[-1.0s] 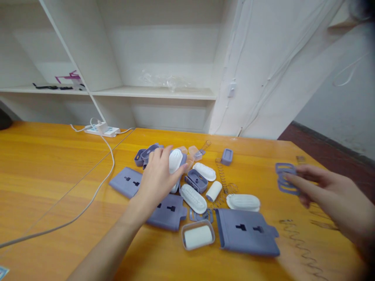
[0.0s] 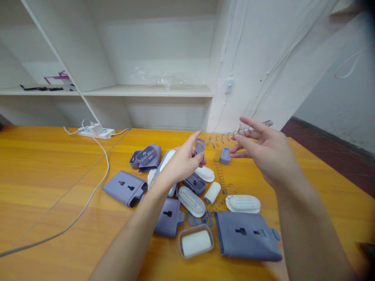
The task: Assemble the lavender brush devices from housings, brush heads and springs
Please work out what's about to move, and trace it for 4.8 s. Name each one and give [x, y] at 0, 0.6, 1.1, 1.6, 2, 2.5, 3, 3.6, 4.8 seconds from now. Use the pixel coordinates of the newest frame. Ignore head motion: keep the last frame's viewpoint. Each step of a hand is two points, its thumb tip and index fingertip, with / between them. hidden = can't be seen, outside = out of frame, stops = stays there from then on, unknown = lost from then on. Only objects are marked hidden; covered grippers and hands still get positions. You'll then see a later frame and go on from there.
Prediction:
lavender slotted plastic plate: [200, 149] [200, 145] [205, 148] [207, 141] [205, 142] [207, 142] [210, 141] [211, 141] [212, 144]
long metal coil spring: [239, 133] [238, 135] [243, 134] [251, 131] [250, 131] [248, 132] [250, 131] stops
left hand: [204, 154]/[202, 135] [217, 150]/[210, 145] [220, 158]/[217, 151] [211, 149]/[211, 143] [213, 148]/[206, 133] [213, 149]/[212, 135] [216, 146]/[216, 135] [218, 146]/[213, 134] [220, 152]/[216, 136]
right hand: [234, 136]/[240, 117] [226, 140]/[224, 125] [214, 155]/[210, 141] [219, 147]/[219, 134] [216, 146]/[218, 133] [213, 146]/[214, 134] [215, 145]/[213, 134] [215, 143]/[216, 132] [215, 142]/[215, 131]

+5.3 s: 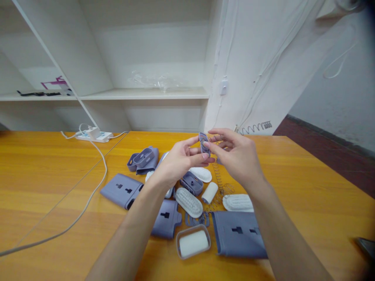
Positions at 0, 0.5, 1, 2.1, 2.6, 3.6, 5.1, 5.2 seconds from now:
lavender slotted plastic plate: [204, 144] [203, 146] [201, 148] [198, 149] [200, 153] stops
long metal coil spring: [241, 131] [240, 132] [237, 134] [225, 141] [224, 147] [226, 151] [221, 151] [222, 151]
left hand: [216, 156]/[213, 137] [217, 160]/[209, 137] [214, 160]/[201, 137] [207, 160]/[196, 138] [203, 158]/[203, 148] [205, 160]/[207, 151] [202, 157]/[203, 152] [202, 157]/[203, 150]
right hand: [207, 143]/[207, 133] [207, 144]/[207, 133] [205, 146]/[205, 135] [201, 151]/[202, 142] [201, 151]/[205, 146] [204, 155]/[207, 148] [203, 155]/[202, 152] [203, 154]/[203, 151]

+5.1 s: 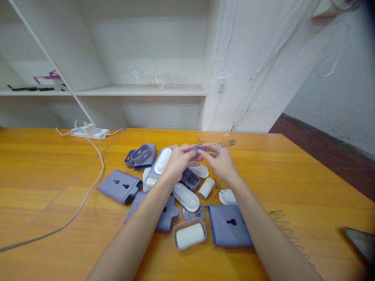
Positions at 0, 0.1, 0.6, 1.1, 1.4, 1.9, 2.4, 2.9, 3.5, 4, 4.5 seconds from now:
lavender slotted plastic plate: [197, 151] [197, 151] [196, 149] [197, 150] [197, 149] [198, 149] [198, 149] [196, 151] [198, 144] stops
long metal coil spring: [218, 146] [219, 147] [223, 140] [222, 142] [222, 141] [224, 139] [223, 139] [222, 143] [226, 148] [228, 148] [214, 159]
left hand: [199, 153]/[200, 147] [199, 152]/[200, 146] [202, 151]/[201, 144] [204, 151]/[204, 145] [205, 151]/[205, 146] [206, 152]/[206, 147] [205, 152]/[206, 146] [201, 153]/[202, 147] [200, 147]/[201, 139] [201, 147]/[201, 141] [200, 144]/[196, 140]
right hand: [200, 151]/[199, 148] [200, 149]/[200, 147] [202, 146]/[201, 144] [201, 146]/[200, 144] [201, 147]/[201, 145] [203, 145]/[202, 145] [203, 145]/[201, 146] [200, 148]/[200, 146] [202, 145]/[203, 142] [204, 146]/[204, 141] [201, 149]/[202, 138]

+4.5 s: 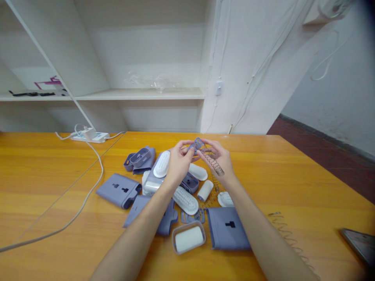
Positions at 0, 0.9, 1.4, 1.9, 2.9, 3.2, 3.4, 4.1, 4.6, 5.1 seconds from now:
lavender slotted plastic plate: [196, 145] [198, 146] [199, 146] [198, 146] [197, 152] stops
long metal coil spring: [212, 162] [223, 142] [225, 139] [225, 139] [209, 135] [208, 140] [216, 137] [206, 133] [205, 128] [195, 127]
right hand: [198, 152]/[200, 142] [200, 147]/[201, 145] [202, 146]/[202, 145] [202, 147]/[202, 145] [198, 156]/[196, 147] [198, 155]/[197, 148] [198, 154]/[198, 148] [196, 155]/[196, 149] [195, 156]/[192, 147] [195, 155]/[193, 145]

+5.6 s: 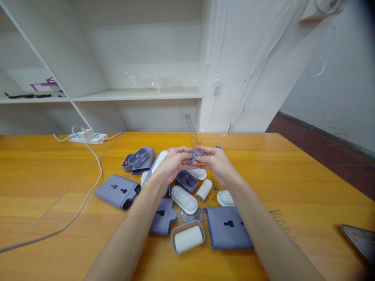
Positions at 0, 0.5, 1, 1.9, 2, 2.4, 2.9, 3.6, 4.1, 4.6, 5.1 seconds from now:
long metal coil spring: [192, 132] [191, 128] [195, 128] [195, 127] [193, 129] [190, 129] [192, 129] [201, 123] [197, 126] [198, 130] [201, 133]
left hand: [196, 157]/[196, 152] [193, 154]/[194, 148] [194, 154]/[196, 148] [195, 153]/[196, 148] [195, 154]/[196, 149] [195, 154]/[198, 149] [195, 152]/[196, 147] [194, 148]/[193, 143] [196, 151]/[193, 147] [196, 153]/[192, 146] [193, 152]/[190, 145]

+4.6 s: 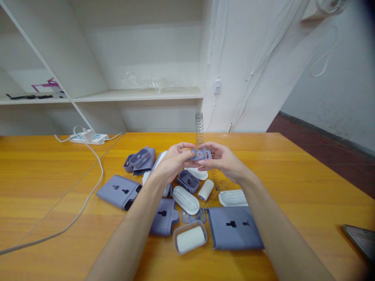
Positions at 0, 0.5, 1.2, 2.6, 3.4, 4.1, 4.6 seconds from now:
long metal coil spring: [200, 130] [203, 133] [200, 126] [207, 136] [212, 125] stops
right hand: [201, 163]/[199, 149] [197, 162]/[201, 150] [194, 156]/[196, 153] [200, 159]/[195, 151] [198, 154]/[195, 148] [196, 153]/[192, 148] [197, 150]/[194, 147]

